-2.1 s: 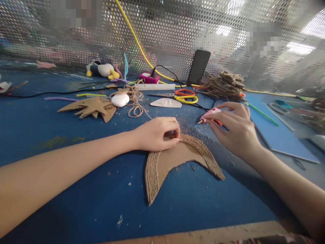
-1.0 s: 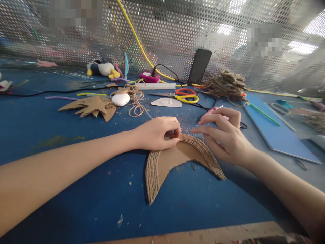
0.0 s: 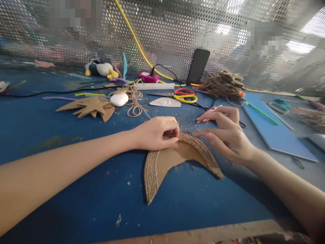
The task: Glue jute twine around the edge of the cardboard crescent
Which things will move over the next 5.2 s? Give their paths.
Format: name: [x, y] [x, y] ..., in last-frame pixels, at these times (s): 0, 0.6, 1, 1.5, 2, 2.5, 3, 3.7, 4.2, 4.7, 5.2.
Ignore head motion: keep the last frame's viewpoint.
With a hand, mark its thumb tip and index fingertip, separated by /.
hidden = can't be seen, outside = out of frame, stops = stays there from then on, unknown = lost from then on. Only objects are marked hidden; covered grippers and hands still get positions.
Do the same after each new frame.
left hand: [174, 139]/[175, 140] [174, 139]/[175, 140] [174, 139]/[175, 141] [174, 141]/[175, 142] [174, 141]/[173, 142] [174, 140]/[175, 142] [174, 138]/[180, 141] [176, 142]/[183, 142] stops
right hand: [205, 134]/[199, 137] [194, 148]/[183, 139] [196, 146]/[183, 139] [199, 146]/[185, 139] [204, 149]/[192, 143] [205, 149]/[192, 145] [201, 150]/[191, 145] [204, 148]/[192, 144] [206, 151]/[194, 145] [205, 150]/[195, 146] [203, 151]/[193, 145]

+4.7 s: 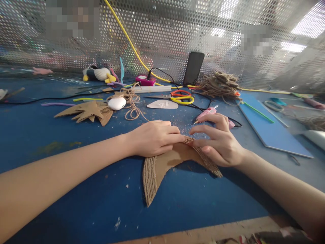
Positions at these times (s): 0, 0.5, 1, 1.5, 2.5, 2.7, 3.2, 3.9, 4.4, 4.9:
left hand: [174, 144]/[182, 143] [174, 143]/[183, 143] [174, 143]/[183, 142] [174, 143]/[183, 141] [174, 142]/[178, 143] [174, 139]/[179, 137] [168, 138]/[175, 132] [173, 136]/[172, 137] stops
right hand: [201, 150]/[192, 147] [199, 151]/[190, 146] [199, 153]/[188, 145] [200, 156]/[189, 145] [199, 153]/[192, 148] [201, 154]/[191, 144] [193, 161]/[188, 135] [199, 152]/[185, 136] [197, 152]/[182, 138] [214, 117]/[210, 116]

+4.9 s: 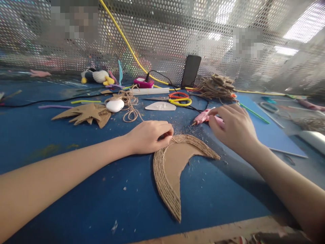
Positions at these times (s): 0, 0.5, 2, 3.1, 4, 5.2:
pink hot glue gun: [206, 117] [207, 115] [210, 114] [200, 123] [204, 124] [217, 110]
left hand: [169, 137]/[168, 139] [169, 137]/[168, 139] [170, 137]/[167, 138] [169, 137]/[168, 139] [168, 137]/[167, 139] [166, 146]/[173, 142]
right hand: [211, 119]/[207, 118] [207, 121]/[215, 123] [204, 124]/[212, 118] [205, 123]/[204, 125] [210, 121]/[207, 120] [217, 119]/[231, 101]

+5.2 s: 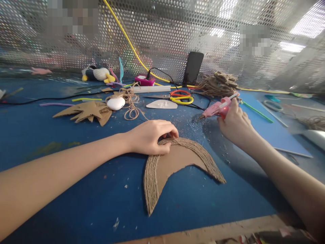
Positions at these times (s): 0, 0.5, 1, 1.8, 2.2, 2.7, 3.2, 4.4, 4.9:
pink hot glue gun: [219, 108] [212, 115] [215, 114] stops
left hand: [167, 144]/[175, 140] [170, 142]/[172, 144] [169, 142]/[171, 145] [168, 143]/[172, 145] [168, 143]/[174, 147] stops
right hand: [219, 117]/[234, 99] [212, 119]/[207, 112] [197, 145]/[184, 147] [198, 140]/[188, 147] [197, 140]/[188, 147] [200, 138]/[190, 145] [200, 140]/[192, 148] [199, 144]/[188, 148] [200, 141]/[188, 143]

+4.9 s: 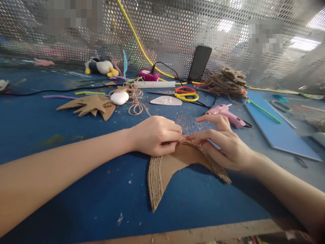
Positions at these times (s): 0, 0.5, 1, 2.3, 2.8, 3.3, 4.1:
left hand: [176, 141]/[177, 146] [176, 140]/[179, 144] [177, 142]/[183, 145] [176, 138]/[178, 136] [176, 139]/[177, 138] [175, 140]/[182, 137] [175, 141]/[181, 138]
right hand: [206, 140]/[193, 141] [206, 143]/[196, 148] [208, 136]/[197, 137] [200, 133]/[188, 133] [223, 116]/[222, 126] [210, 138]/[205, 141] [206, 135]/[203, 138]

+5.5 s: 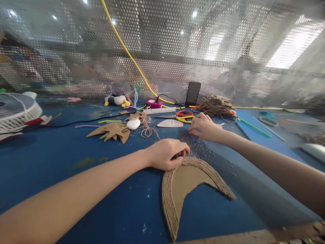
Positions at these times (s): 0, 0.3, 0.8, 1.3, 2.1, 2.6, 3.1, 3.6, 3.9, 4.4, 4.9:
pink hot glue gun: [219, 126] [219, 126] [217, 129] [215, 130] [213, 117] [202, 123] stops
right hand: [190, 131]/[189, 134] [190, 131]/[191, 133] [197, 128]/[202, 134] [215, 136]/[230, 141] [212, 124]/[217, 127] [202, 138]/[198, 137] [200, 140]/[200, 141] [201, 138]/[197, 140] [199, 140]/[199, 141] [196, 135]/[194, 137] [193, 135]/[194, 136]

